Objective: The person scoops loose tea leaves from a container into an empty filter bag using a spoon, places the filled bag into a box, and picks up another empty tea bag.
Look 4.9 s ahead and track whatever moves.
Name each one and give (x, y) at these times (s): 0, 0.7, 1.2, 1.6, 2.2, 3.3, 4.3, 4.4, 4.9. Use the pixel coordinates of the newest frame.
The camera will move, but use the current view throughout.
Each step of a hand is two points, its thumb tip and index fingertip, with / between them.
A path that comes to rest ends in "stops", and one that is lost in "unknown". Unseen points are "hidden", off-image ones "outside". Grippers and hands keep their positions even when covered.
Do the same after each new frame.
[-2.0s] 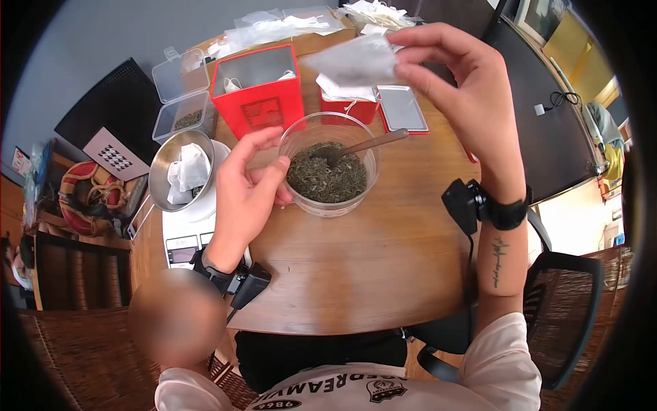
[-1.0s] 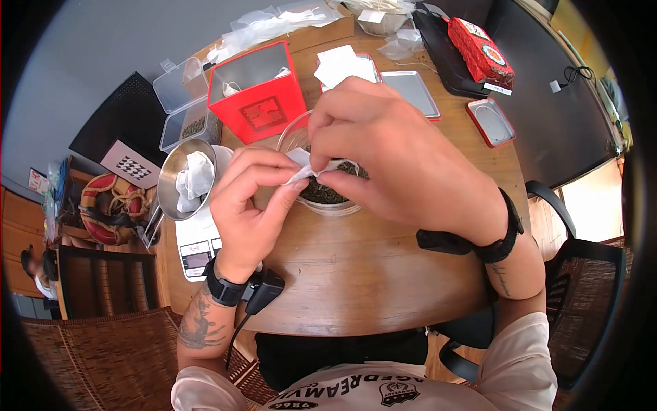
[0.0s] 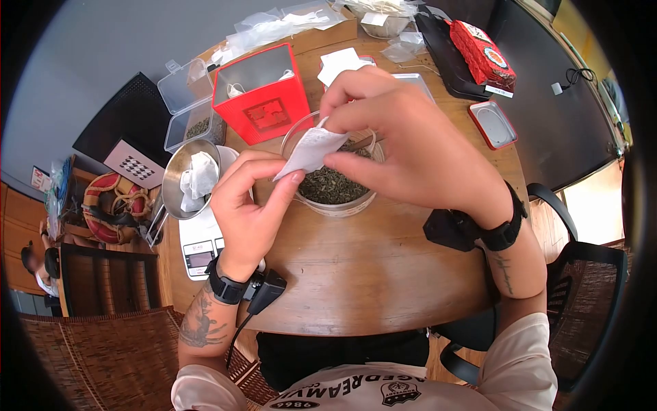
white drawstring tea filter bag: (310, 152) (310, 179) (301, 190) (301, 179) (296, 181) (306, 187) stops
translucent brown plastic spoon: (357, 145) hidden hidden hidden (343, 146) (354, 151) (357, 159) (360, 147) (371, 143)
left hand: (298, 177)/(288, 166) (306, 195)/(281, 145) (328, 224)/(316, 164) (321, 195)/(313, 161) (313, 197)/(307, 161) (321, 206)/(313, 164) (321, 206)/(315, 162) (321, 206)/(315, 162) (320, 205)/(303, 146)
right hand: (342, 150)/(331, 131) (341, 179)/(331, 177) (336, 197)/(325, 197) (340, 183)/(331, 168) (364, 149)/(365, 137) (355, 123)/(352, 142) (355, 149)/(358, 152) (356, 120)/(357, 140) (381, 74)/(376, 102)

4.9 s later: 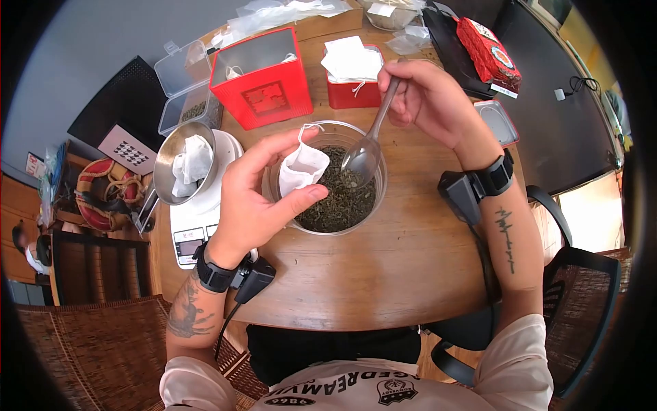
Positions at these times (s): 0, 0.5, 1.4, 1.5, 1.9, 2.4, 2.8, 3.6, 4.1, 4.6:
white drawstring tea filter bag: (303, 170) (303, 169) (303, 171) (302, 172) (300, 173) (301, 172) (296, 173) (314, 185) (312, 173) (313, 176)
translucent brown plastic spoon: (375, 132) (362, 146) (373, 87) (370, 87) (375, 86) (428, 91) (358, 159) (355, 176) (434, 119) (345, 138)
left hand: (319, 193)/(304, 130) (320, 194)/(304, 131) (323, 197)/(305, 140) (323, 196)/(307, 141) (322, 193)/(306, 142) (323, 194)/(312, 140) (323, 193)/(312, 139) (294, 161)/(294, 155) (290, 153)/(294, 151) (298, 159)/(306, 153)
right hand: (389, 62)/(382, 90) (359, 108)/(356, 133) (429, 20)/(398, 46) (424, 18)/(393, 45) (438, 29)/(398, 52) (461, 32)/(411, 56) (333, 166)/(334, 157) (345, 171)/(343, 165) (471, 18)/(408, 63) (348, 131)/(355, 128)

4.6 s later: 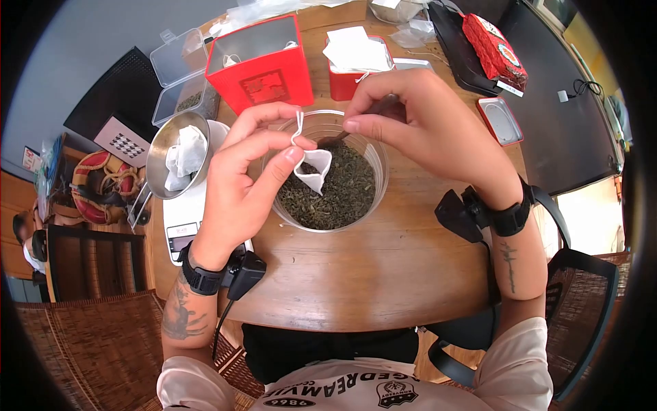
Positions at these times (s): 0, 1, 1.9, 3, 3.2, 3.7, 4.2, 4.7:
translucent brown plastic spoon: (349, 129) (376, 140) (381, 96) (378, 152) (375, 122) (362, 101) (377, 116) (362, 147)
right hand: (352, 122)/(359, 120) (379, 75)/(380, 108) (421, 74)/(410, 85) (373, 77)/(378, 111) (399, 43)/(391, 76) (409, 40)/(386, 64) (391, 72)/(390, 84) (362, 96)/(365, 119)

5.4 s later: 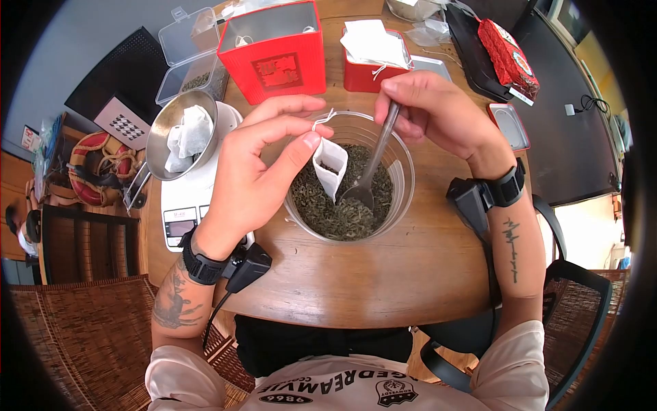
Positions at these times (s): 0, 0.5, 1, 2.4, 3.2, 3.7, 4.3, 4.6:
translucent brown plastic spoon: (378, 154) (406, 98) (395, 92) (398, 95) (380, 156) (385, 159) (394, 94) (402, 95)
right hand: (384, 83)/(378, 122) (445, 22)/(430, 51) (464, 12)/(435, 44) (482, 7)/(452, 45) (380, 110)/(382, 134) (398, 79)/(390, 115) (463, 14)/(441, 50) (466, 16)/(445, 51)

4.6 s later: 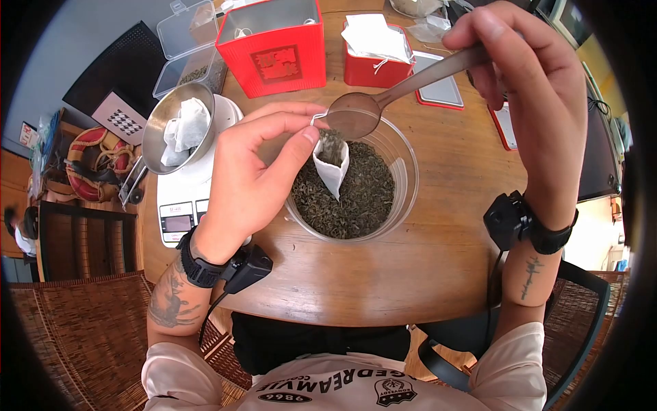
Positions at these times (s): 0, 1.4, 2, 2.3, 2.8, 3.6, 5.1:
translucent brown plastic spoon: (406, 86) (388, 138) (393, 81) (392, 76) (398, 82) (382, 132) (379, 138)
left hand: (309, 132)/(320, 125) (301, 126)/(313, 120) (301, 126)/(313, 117) (301, 126)/(311, 117) (302, 126)/(311, 118) (300, 125)/(311, 122) (305, 125)/(311, 116)
right hand: (472, 8)/(449, 44) (405, 55)/(400, 91) (461, 9)/(439, 35) (469, 9)/(442, 36) (477, 8)/(451, 38) (406, 68)/(412, 80) unknown

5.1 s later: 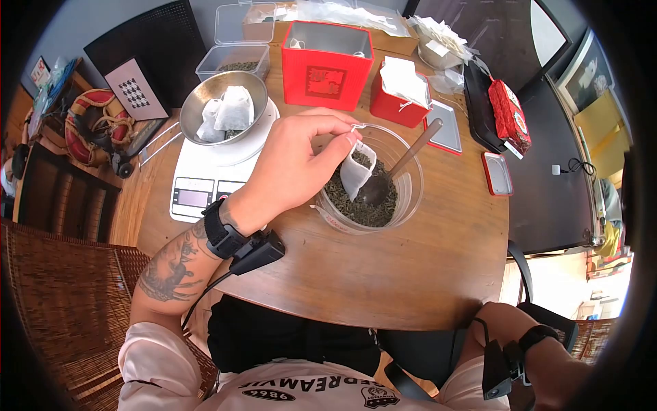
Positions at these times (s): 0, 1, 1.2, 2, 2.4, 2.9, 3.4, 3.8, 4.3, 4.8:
white drawstring tea filter bag: (356, 171) (368, 168) (373, 164) (385, 172) (391, 175) (383, 183) (379, 186) (470, 120) (447, 128) (422, 122)
left hand: (352, 137)/(354, 132) (357, 144)/(366, 145) (356, 143)/(367, 142) (369, 152)/(368, 143) (368, 158)/(368, 149) (358, 135)/(355, 136) (354, 130)/(355, 130) (348, 126)/(349, 122) (354, 136)/(355, 129) (361, 149)/(362, 129)

